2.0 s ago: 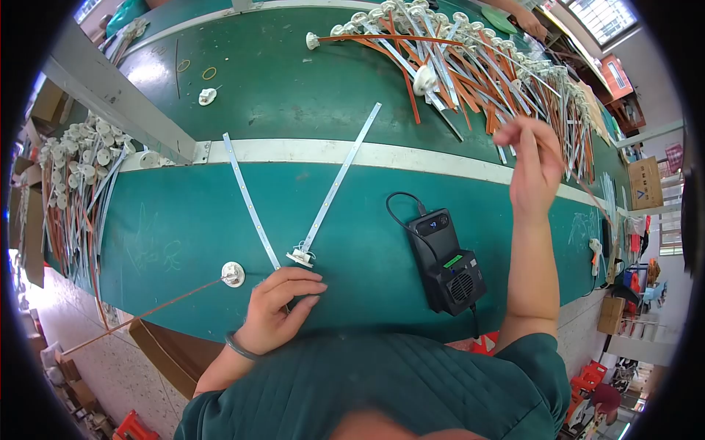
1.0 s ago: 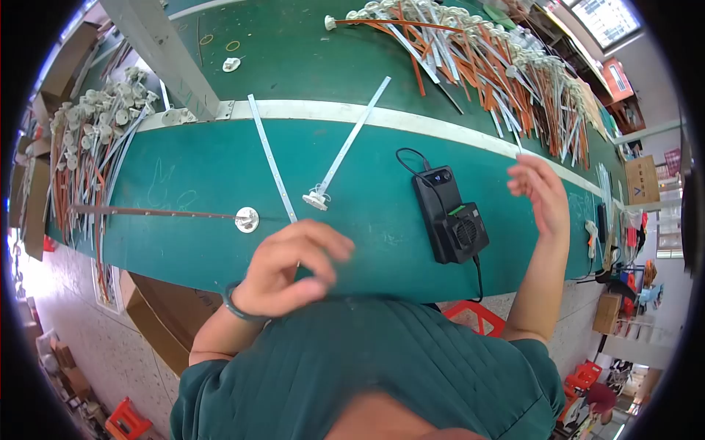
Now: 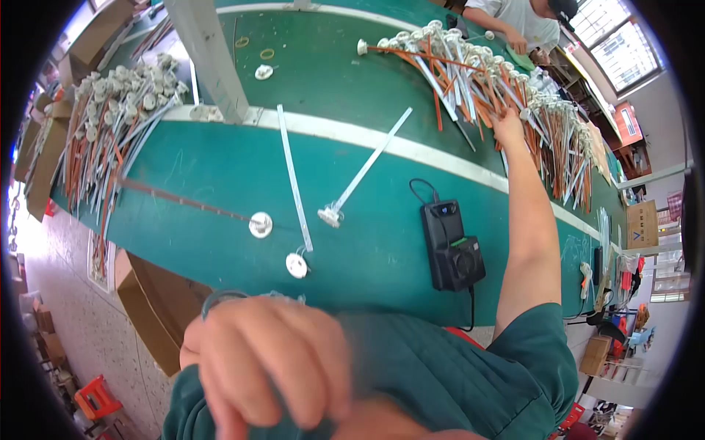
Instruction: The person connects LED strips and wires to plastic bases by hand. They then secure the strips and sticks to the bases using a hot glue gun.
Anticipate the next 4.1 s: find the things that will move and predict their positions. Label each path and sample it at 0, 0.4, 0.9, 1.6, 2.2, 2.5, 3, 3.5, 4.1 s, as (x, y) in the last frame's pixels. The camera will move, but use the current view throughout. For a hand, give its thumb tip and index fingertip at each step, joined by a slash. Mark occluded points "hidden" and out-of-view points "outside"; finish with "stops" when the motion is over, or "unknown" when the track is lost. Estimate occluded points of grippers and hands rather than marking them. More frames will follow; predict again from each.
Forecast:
orange-backed LED strip with white base: (509, 110) (532, 98) (411, 242) (392, 286) (401, 279) (396, 285) (389, 281) (409, 273) (403, 270)
left hand: outside/(276, 425) (355, 238)/(369, 238) (402, 231)/(396, 215) (381, 278)/(389, 274) (368, 261)/(374, 256) (366, 256)/(375, 254) (359, 247)/(368, 247) (365, 256)/(368, 255) (374, 254)/(373, 259)
right hand: (491, 113)/(504, 109) (534, 138)/(532, 125) (442, 305)/(445, 287) (399, 309)/(391, 299) (402, 302)/(394, 292) (399, 302)/(391, 292) (395, 299)/(392, 286) (407, 293)/(401, 282) (406, 293)/(394, 285)

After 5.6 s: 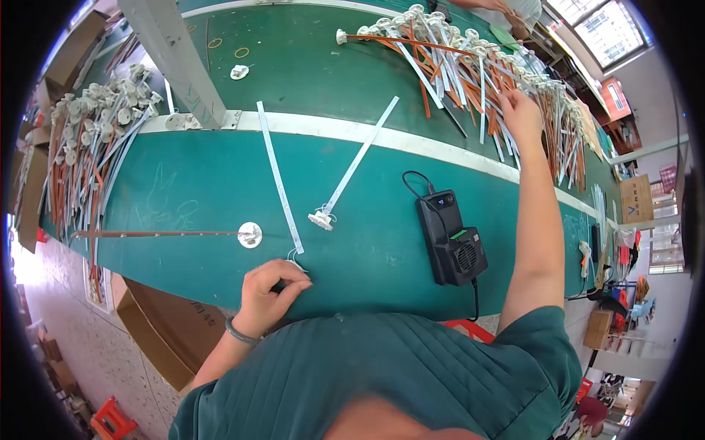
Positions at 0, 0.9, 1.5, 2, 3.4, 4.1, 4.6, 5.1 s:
LED strip with round white base: (355, 165) (353, 167) (400, 214) (428, 217) (344, 220) (349, 186) (351, 175) (423, 176)
left hand: (305, 282)/(302, 281) (165, 317)/(163, 315) (372, 320)/(377, 286) (373, 318)/(368, 301) (349, 271)/(354, 264) (374, 271)/(370, 268) (371, 267)/(367, 264) (432, 266)/(424, 261)
right hand: (501, 95)/(507, 100) (321, 236)/(319, 214) (386, 311)/(393, 300) (388, 289)/(387, 284) (532, 252)/(539, 240) (526, 179)/(531, 172) (529, 178)/(535, 172) (567, 235)/(562, 228)

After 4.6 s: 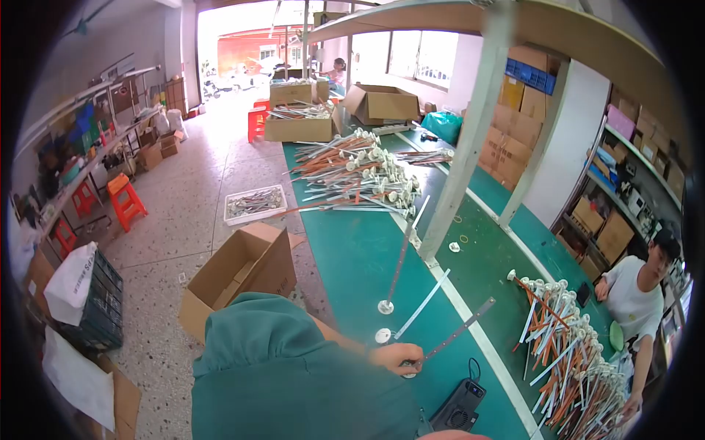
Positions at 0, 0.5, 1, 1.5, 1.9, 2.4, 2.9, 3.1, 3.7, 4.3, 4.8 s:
LED strip with round white base: (452, 335) (474, 367) (528, 393) (400, 375) (430, 335) (420, 338) (423, 339) (423, 341) (436, 329) (445, 336) (448, 348)
white and orange hot glue gun: hidden hidden outside outside outside outside outside outside outside outside (418, 405)
left hand: (416, 372)/(415, 370) (439, 402)/(437, 400) (472, 409)/(472, 410) (438, 375)/(441, 378) (438, 369)/(441, 371) (438, 369)/(439, 372) (438, 368)/(441, 371) (439, 369)/(442, 371) (436, 371)/(445, 368) (428, 356)/(433, 354) (422, 361)/(422, 359)
right hand: (541, 439)/outside outside outside outside outside unknown

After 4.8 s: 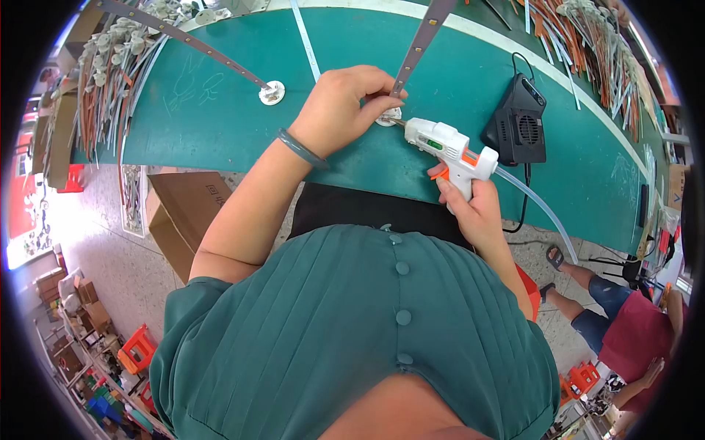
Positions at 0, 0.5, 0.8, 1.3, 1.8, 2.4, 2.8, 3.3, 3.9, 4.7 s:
LED strip with round white base: (416, 49) (416, 43) (414, 42) (397, 34) (407, 34) (401, 17) outside outside outside outside
LED strip with round white base: (198, 45) (198, 45) (198, 45) (198, 45) (198, 45) (198, 45) (198, 45) (198, 45) (198, 45) (371, 9)
white and orange hot glue gun: (454, 154) (451, 143) (451, 143) (458, 140) (455, 135) (464, 137) (490, 142) (483, 140) (504, 145) (466, 142)
left hand: (393, 99)/(389, 97) (393, 98)/(391, 95) (392, 98)/(395, 92) (385, 93)/(404, 84) (388, 93)/(407, 86) (387, 99)/(406, 94) outside outside (376, 85)/(389, 55) (370, 78)/(366, 77)
right hand: (442, 184)/(439, 172) (439, 171)/(439, 165) (439, 171)/(440, 160) (450, 171)/(444, 159) (448, 163)/(443, 154) (456, 165)/(450, 148) (479, 175)/(468, 154) (479, 172)/(461, 159) (491, 176)/(481, 150) (457, 170)/(449, 148)

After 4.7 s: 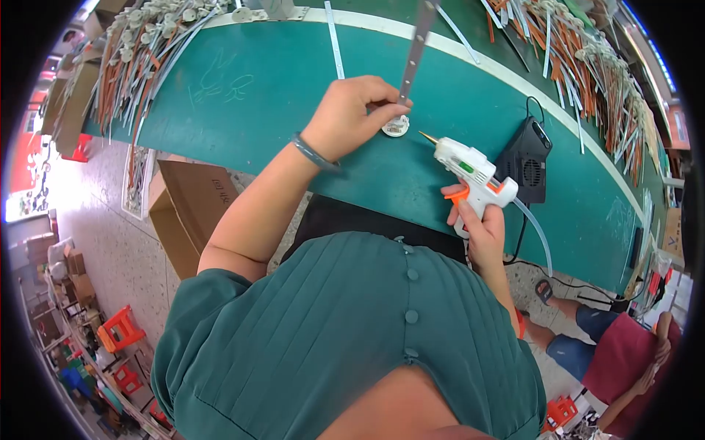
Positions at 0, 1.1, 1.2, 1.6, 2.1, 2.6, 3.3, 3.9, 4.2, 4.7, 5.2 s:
LED strip with round white base: (416, 53) (423, 66) (423, 66) (372, 53) (441, 54) (439, 60) outside (418, 19) (424, 12) stops
LED strip with loosely wired white base: (336, 52) (336, 52) (336, 52) (336, 52) (336, 52) (336, 52) (336, 52) (336, 52) (336, 52) (336, 52) (341, 72)
white and orange hot glue gun: (475, 178) (454, 153) (455, 154) (470, 164) (466, 151) (466, 150) (510, 171) (510, 161) (517, 165) (515, 172) (495, 167)
left hand: (398, 109)/(394, 107) (401, 117)/(389, 118) (401, 117)/(389, 118) (398, 113)/(409, 109) (409, 114)/(420, 109) (409, 114)/(420, 110) (383, 22)/(390, 19) outside outside (340, 86)/(327, 81) (346, 90)/(328, 72)
right hand: (463, 203)/(458, 181) (445, 181)/(442, 170) (445, 181)/(443, 170) (460, 190)/(455, 170) (456, 180)/(450, 165) (457, 178)/(452, 168) (484, 201)/(475, 176) (480, 193)/(466, 179) (486, 197)/(473, 176) (487, 197)/(482, 172) (483, 194)/(477, 166)

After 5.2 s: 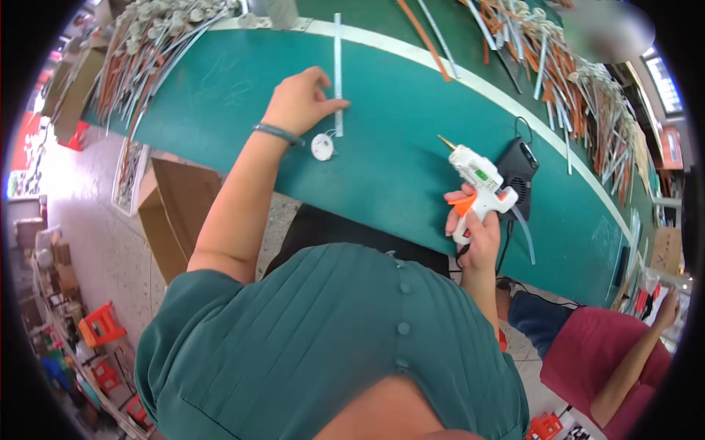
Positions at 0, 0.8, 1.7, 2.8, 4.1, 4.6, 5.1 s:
LED strip with loosely wired white base: (338, 86) (359, 73) (325, 5) outside outside outside (525, 128)
white and orange hot glue gun: (480, 185) (496, 197) (473, 159) (479, 168) stops
left hand: (341, 104)/(326, 84) (312, 102)/(324, 71) (275, 69)/(281, 68) (311, 21)/(318, 13) (340, 37)/(344, 30) (339, 37)/(345, 30) (399, 86)/(404, 88)
right hand: (468, 211)/(464, 184) (467, 216)/(463, 190) (456, 171)/(455, 159) unknown

